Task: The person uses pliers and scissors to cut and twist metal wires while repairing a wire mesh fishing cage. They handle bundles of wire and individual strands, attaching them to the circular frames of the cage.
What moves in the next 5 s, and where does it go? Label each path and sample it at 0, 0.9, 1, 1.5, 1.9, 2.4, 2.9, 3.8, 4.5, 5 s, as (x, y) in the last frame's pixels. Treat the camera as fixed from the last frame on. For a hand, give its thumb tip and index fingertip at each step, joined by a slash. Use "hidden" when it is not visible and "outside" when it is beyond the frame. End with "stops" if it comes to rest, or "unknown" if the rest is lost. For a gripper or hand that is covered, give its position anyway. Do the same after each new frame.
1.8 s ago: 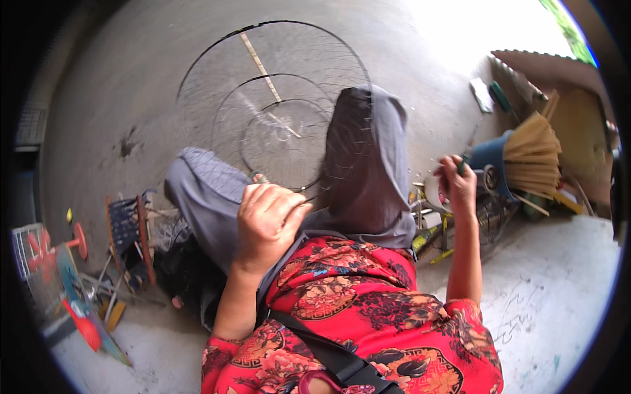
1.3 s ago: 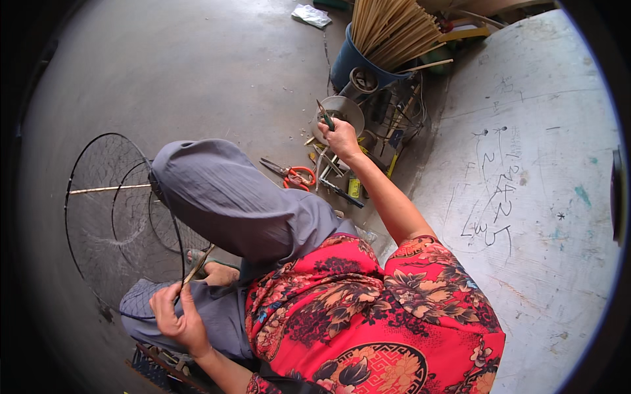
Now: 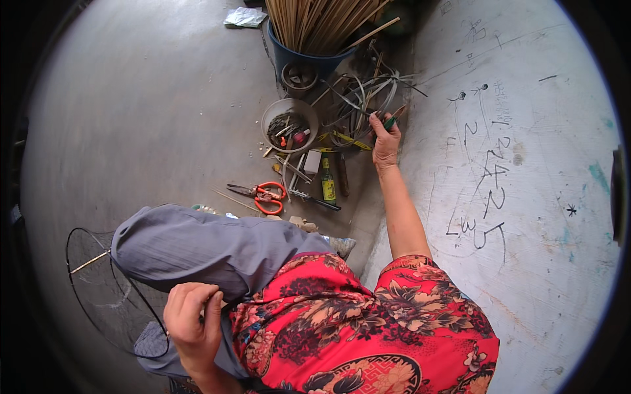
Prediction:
green-handled pliers: (391, 120) (298, 199) (298, 195) (356, 152) (445, 73) (446, 49) (484, 61) (430, 26) (253, 135) (544, 14)
coiled bundle of metal wire: (377, 96) (306, 126) (308, 122) (342, 112) (381, 109) (381, 82) (418, 60) (177, 208) (232, 211) (124, 189)
left hand: (209, 293)/(204, 290) (212, 228)/(210, 214) (225, 221)/(225, 206) (239, 192)/(240, 181) (239, 197)/(240, 186) (240, 194)/(241, 184) (250, 186)/(251, 176) (228, 149)/(186, 103) (225, 169)/(213, 130) (133, 181)/(127, 158)
right hand: (365, 115)/(366, 116) (295, 198)/(286, 186) (295, 195)/(286, 183) (324, 147)/(331, 149) (411, 61)/(409, 65) (411, 39)/(412, 45) (459, 36)/(454, 40) (355, 22)/(330, 38) (227, 160)/(235, 159) outside

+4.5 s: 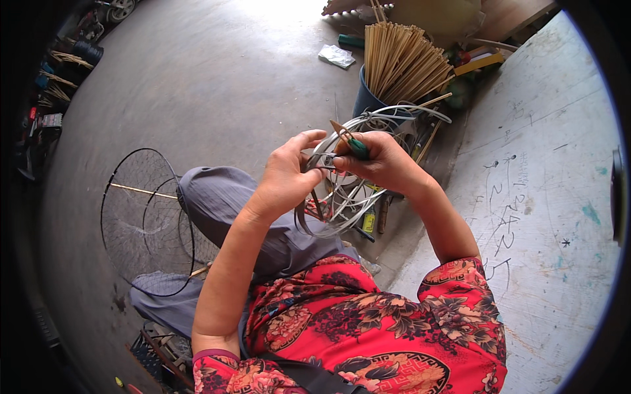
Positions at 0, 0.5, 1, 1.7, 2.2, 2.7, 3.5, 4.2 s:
green-handled pliers: (353, 144) (563, 89) (552, 95) (504, 85) (368, 68) (358, 52) (393, 62) (470, 92)
coiled bundle of metal wire: (355, 172) (277, 124) (220, 110) (151, 78) (164, 56) (165, 78) (178, 73) (206, 90)
black wire strand: hidden (492, 49) (519, 87) (485, 126) hidden hidden (379, 76) (379, 76)
left hand: (314, 165)/(312, 134) (212, 149)/(216, 127) (126, 147)/(120, 129) (86, 152)/(77, 141) (77, 142)/(68, 125) (83, 144)/(77, 132) (79, 141)/(77, 127) (95, 137)/(92, 118)
right hand: (328, 154)/(330, 158) (548, 70)/(538, 61) (544, 93)/(546, 95) (504, 80)/(502, 87) (336, 70)/(326, 64) (323, 61)/(322, 68) (366, 65)/(362, 70) (447, 88)/(445, 89)

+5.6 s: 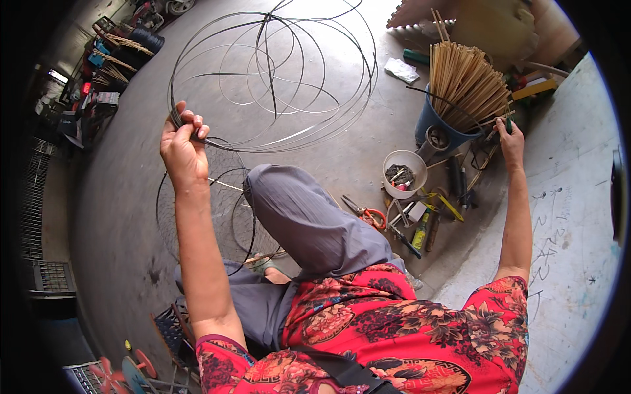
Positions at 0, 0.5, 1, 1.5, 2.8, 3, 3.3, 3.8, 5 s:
green-handled pliers: (509, 123) (455, 107) (449, 111) (390, 117) (405, 180) stops
coiled bundle of metal wire: (273, 79) (276, 88) (280, 90) (293, 94) (326, 127) (324, 128) (323, 128) (330, 125) (331, 128)
orange-handled scissors: (367, 215) (367, 215) (367, 215) (367, 215) (360, 222) (362, 221) (373, 211) (364, 202) (368, 216)
left hand: (185, 123)/(178, 103) (195, 125)/(188, 105) (198, 127)/(191, 107) (211, 125)/(205, 105) (299, 163)/(303, 157) (312, 174)/(316, 173) (325, 176)/(329, 175) (337, 179)/(339, 177) (345, 194)/(348, 194)
right hand: (490, 119)/(489, 119) (430, 104)/(427, 104) (422, 109)/(418, 111) (365, 119)/(357, 126) (362, 222)/(361, 208) (361, 228)/(360, 214) (367, 209)/(356, 211) (355, 205)/(353, 193) (359, 211)/(360, 213)

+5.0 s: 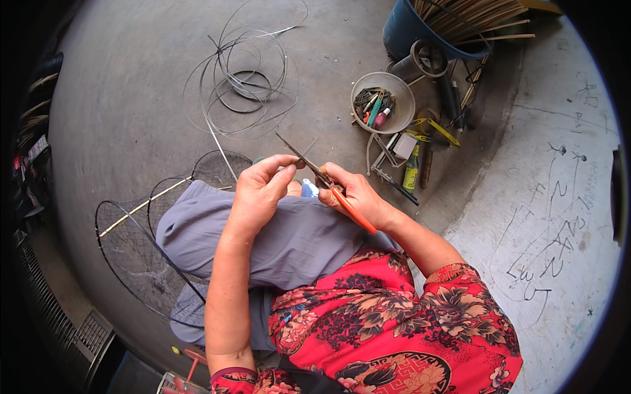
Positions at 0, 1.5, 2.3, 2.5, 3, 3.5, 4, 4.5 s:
orange-handled scissors: (326, 182) (328, 189) (357, 176) (358, 159) (366, 146) (341, 173) (342, 178) (347, 183)
left hand: (284, 170)/(290, 165) (297, 173)/(302, 173) (326, 173)/(322, 176) (326, 171)/(324, 173) (312, 149)/(315, 150) (308, 147)/(312, 149) (311, 152)/(315, 154) (319, 157)/(321, 158)
right hand: (307, 193)/(314, 183) (308, 201)/(314, 182) (332, 177)/(337, 173) (329, 162)/(335, 150) (345, 148)/(342, 142) (320, 179)/(326, 167) (321, 179)/(330, 175) (326, 185)/(336, 179)

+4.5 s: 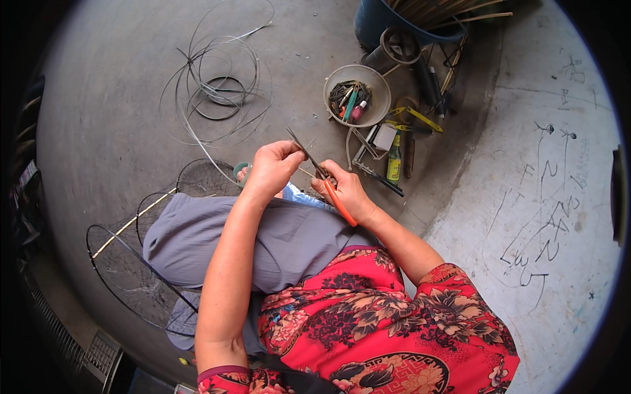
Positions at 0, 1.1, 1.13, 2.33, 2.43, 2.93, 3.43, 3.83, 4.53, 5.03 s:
orange-handled scissors: (323, 178) (322, 157) (319, 160) (320, 131) (325, 120) (314, 163) (315, 168) (319, 172) (339, 115) (315, 161)
left hand: (292, 154)/(296, 155) (277, 139)/(281, 141) (278, 138)/(281, 140) (291, 153)/(292, 151) (288, 151)/(290, 150) (282, 144)/(286, 145) (283, 147)/(287, 146) (287, 152)/(290, 152) (290, 149)/(293, 152) (281, 142)/(287, 140)
right hand: (302, 182)/(312, 174) (307, 160)/(304, 155) (302, 165)/(301, 159) (295, 140)/(297, 129) (299, 133)/(301, 119) (294, 169)/(298, 159) (294, 173)/(306, 171) (298, 177)/(309, 173) (312, 118)/(316, 111) (295, 166)/(299, 157)

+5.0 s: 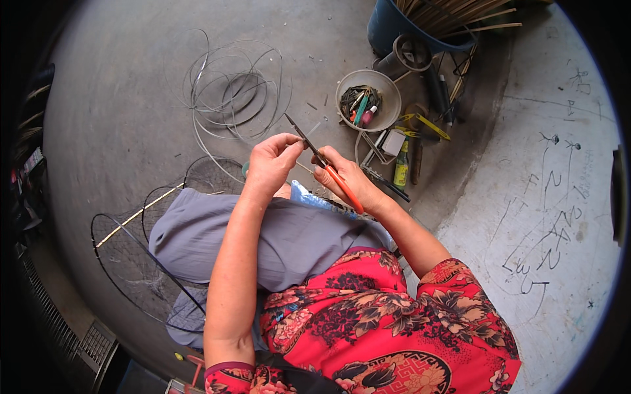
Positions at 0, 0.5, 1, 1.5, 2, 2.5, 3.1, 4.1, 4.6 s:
orange-handled scissors: (323, 164) (323, 164) (325, 173) (333, 138) (326, 164) (325, 164) (324, 168) (346, 122) (323, 164)
left hand: (291, 143)/(296, 141) (292, 145)/(296, 143) (295, 151)/(299, 153) (305, 162)/(304, 166) (293, 144)/(297, 145) (291, 145)/(296, 145) (292, 146)/(296, 147) (297, 149)/(302, 154) (292, 147)/(297, 147)
right hand: (305, 168)/(308, 159) (301, 172)/(308, 160) (304, 178)/(315, 174) (309, 146)/(312, 134) (309, 168)/(308, 163) (303, 172)/(312, 162) (303, 170)/(313, 168) (323, 126)/(323, 121) (304, 170)/(308, 160)

